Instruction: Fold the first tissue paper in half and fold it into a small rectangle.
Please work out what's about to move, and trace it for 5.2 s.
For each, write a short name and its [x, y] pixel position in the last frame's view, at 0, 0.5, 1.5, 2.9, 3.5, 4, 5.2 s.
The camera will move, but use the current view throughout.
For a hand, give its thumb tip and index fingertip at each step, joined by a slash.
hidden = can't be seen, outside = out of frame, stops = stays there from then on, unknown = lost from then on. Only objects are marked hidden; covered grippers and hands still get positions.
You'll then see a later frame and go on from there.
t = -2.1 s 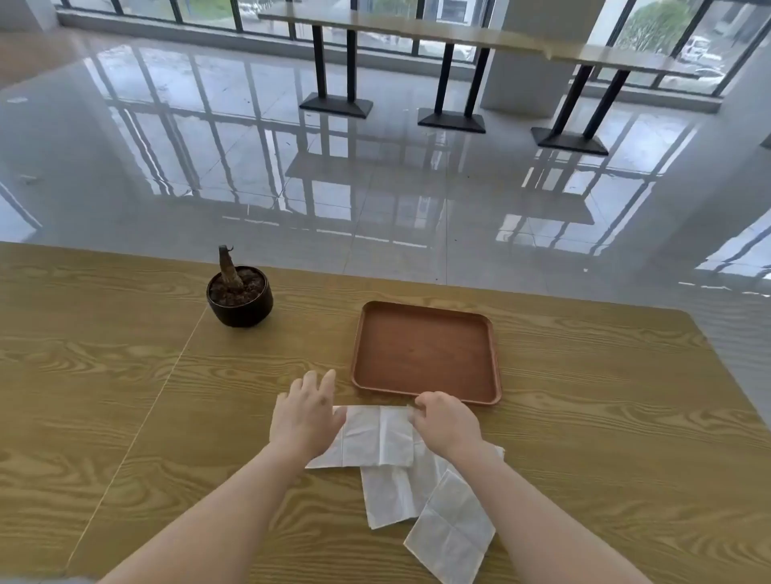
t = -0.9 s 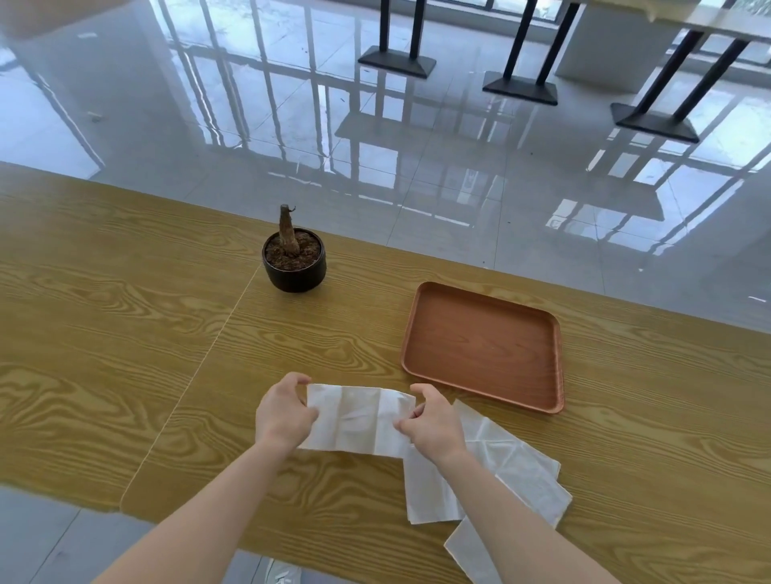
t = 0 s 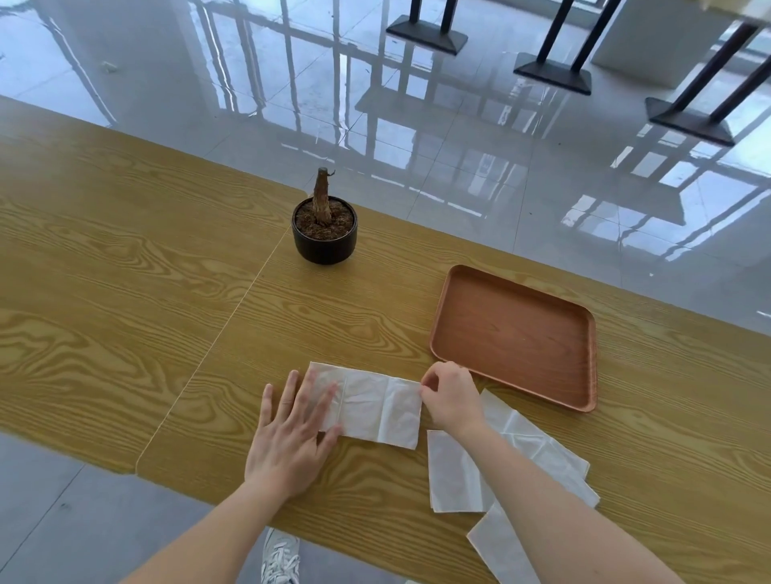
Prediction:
white tissue paper: [365, 405] [365, 405] [347, 400] [354, 401] [353, 404] [357, 420] [357, 423]
left hand: [337, 424]/[327, 381] [337, 424]/[328, 382] [325, 420]/[318, 388] [341, 403]/[322, 365] [339, 379]/[319, 342] [322, 430]/[328, 424] [336, 450]/[331, 415]
right hand: [423, 386]/[423, 387] [416, 385]/[415, 389] [382, 393]/[370, 385] [373, 358]/[384, 344] [383, 375]/[379, 376] [389, 413]/[384, 412] [377, 399]/[379, 400]

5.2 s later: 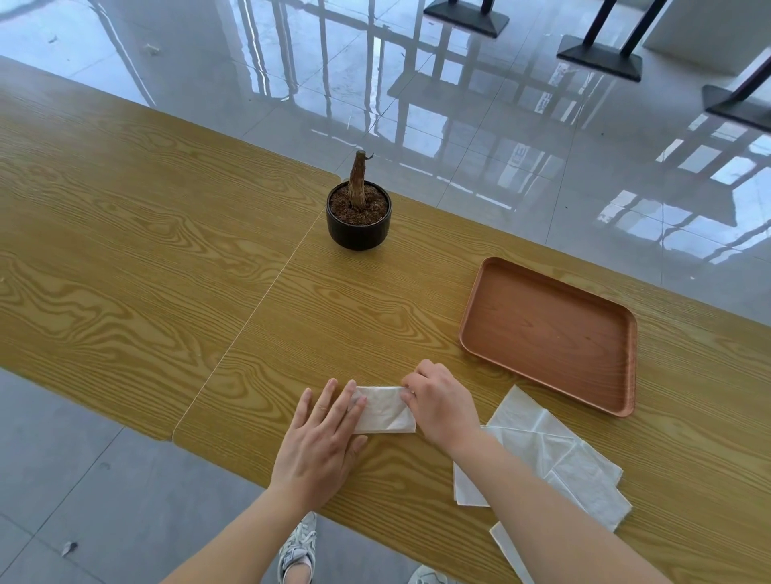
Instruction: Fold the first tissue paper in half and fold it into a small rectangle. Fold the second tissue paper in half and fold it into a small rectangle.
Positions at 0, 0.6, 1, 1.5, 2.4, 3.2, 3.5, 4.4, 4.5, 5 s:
white tissue paper: [383, 409] [389, 408] [398, 379] [397, 352] [393, 351] stops
white tissue paper: [578, 500] [578, 500] [578, 500] [578, 500] [578, 500] [561, 526] [565, 527] [576, 469] [564, 466] [422, 448]
left hand: [361, 434]/[357, 400] [360, 431]/[353, 401] [394, 390]/[389, 395] [380, 360]/[374, 352] [388, 381]/[384, 362] [497, 500]/[491, 496] [499, 498]/[492, 494] [535, 504]/[529, 471] [516, 487]/[519, 477] [377, 424]/[378, 419]
right hand: [404, 387]/[405, 388] [425, 402]/[418, 402] [420, 401]/[423, 400] [411, 379]/[414, 384] [441, 397]/[443, 403] [605, 497]/[615, 487] [602, 500]/[614, 501] [598, 463]/[614, 465] [593, 451]/[603, 442] [467, 459]/[473, 467]

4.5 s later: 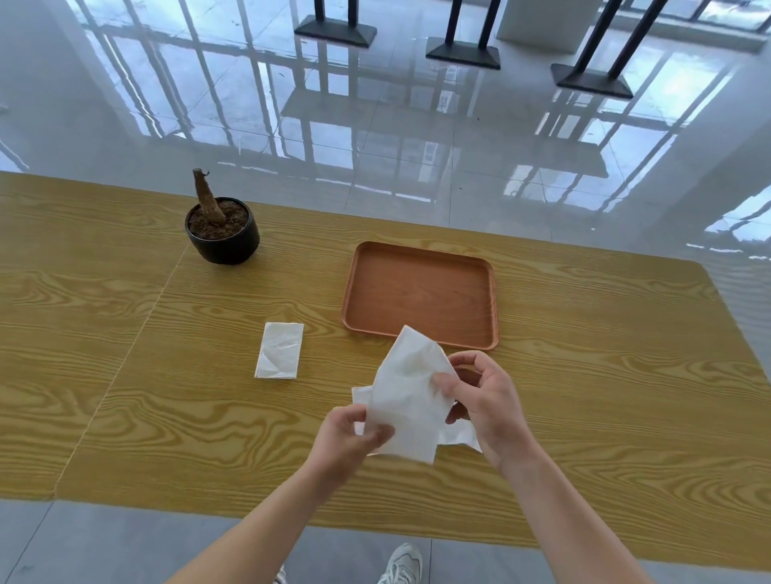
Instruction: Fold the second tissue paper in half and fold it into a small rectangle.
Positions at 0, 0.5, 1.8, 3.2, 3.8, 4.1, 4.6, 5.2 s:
white tissue paper: [410, 396] [307, 423] [292, 429] [298, 428] [301, 429] [299, 421] [306, 438] [309, 441]
left hand: [394, 431]/[394, 421] [270, 417]/[270, 412] [274, 449]/[262, 428] [289, 468]/[285, 440] [278, 409]/[262, 385] [285, 401]/[271, 380] [284, 449]/[285, 442] [312, 476]/[301, 430]
right hand: [435, 378]/[443, 368] [359, 423]/[365, 429] [328, 479]/[313, 453] [338, 448]/[334, 454] [323, 381]/[328, 384] [326, 379]/[327, 381] [344, 416]/[336, 420] [340, 450]/[322, 425]

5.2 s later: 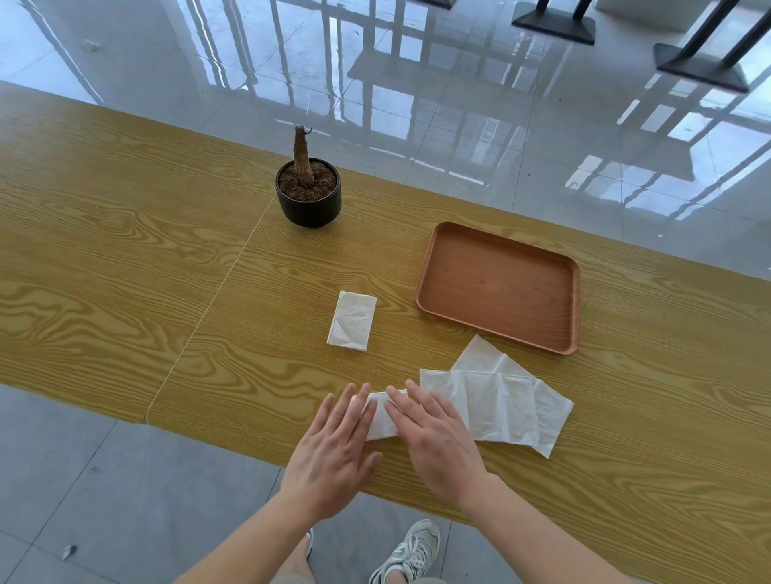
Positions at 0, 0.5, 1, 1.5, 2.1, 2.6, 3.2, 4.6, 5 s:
white tissue paper: [381, 415] [374, 414] [374, 418] [372, 417] [382, 422] [393, 382] [361, 330] [355, 321] [353, 321]
left hand: [377, 448]/[369, 401] [384, 476]/[365, 412] [376, 469]/[359, 412] [352, 430]/[332, 399] [349, 426]/[333, 396] [391, 400]/[396, 408] [344, 340]/[345, 328] [333, 320]/[335, 314] [333, 320]/[337, 311]
right hand: [405, 428]/[390, 401] [372, 473]/[379, 401] [377, 476]/[381, 401] [395, 417]/[396, 381] [403, 409]/[403, 410] [404, 397]/[410, 402] [371, 353]/[375, 355] [372, 321]/[375, 322] [371, 323]/[366, 319]

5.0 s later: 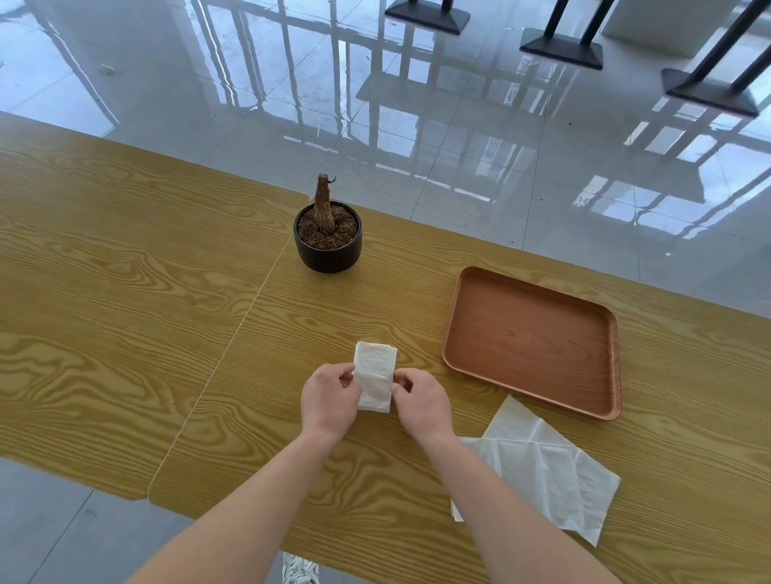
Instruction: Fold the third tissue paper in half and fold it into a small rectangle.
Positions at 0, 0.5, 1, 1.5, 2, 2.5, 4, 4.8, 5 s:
white tissue paper: [518, 479] [518, 479] [518, 479] [520, 487] [522, 468] [442, 481] [422, 476] [419, 491] [419, 490]
left hand: [354, 379]/[357, 368] [371, 415]/[371, 393] [478, 454]/[460, 421] [480, 445]/[470, 434] [459, 446]/[462, 450] [362, 498]/[375, 500] [406, 503]/[393, 454] stops
right hand: [395, 383]/[388, 377] [479, 419]/[476, 409] [586, 491]/[586, 480] [558, 455]/[556, 449] [561, 458]/[561, 432] [490, 526]/[480, 518] [460, 507]/[446, 487] [451, 541]/[447, 516] [456, 542]/[452, 519]

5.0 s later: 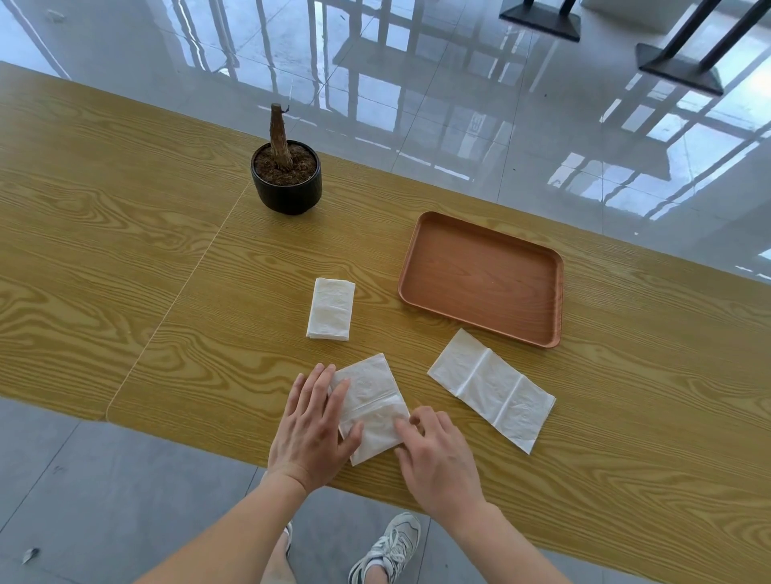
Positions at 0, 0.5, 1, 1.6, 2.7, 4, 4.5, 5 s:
white tissue paper: [370, 406] [369, 408] [368, 409] [371, 411] [373, 425] stops
left hand: [358, 424]/[344, 382] [350, 404]/[312, 362] [348, 409]/[320, 360] [341, 385]/[342, 386] [336, 454]/[347, 451] [363, 480]/[344, 414] [364, 480]/[346, 415] [365, 477]/[351, 413]
right hand: [404, 450]/[401, 431] [381, 363]/[375, 338] [387, 370]/[383, 369] [392, 378]/[389, 372] [411, 435]/[397, 430] [372, 483]/[387, 402] [373, 471]/[386, 404] [375, 475]/[382, 409]

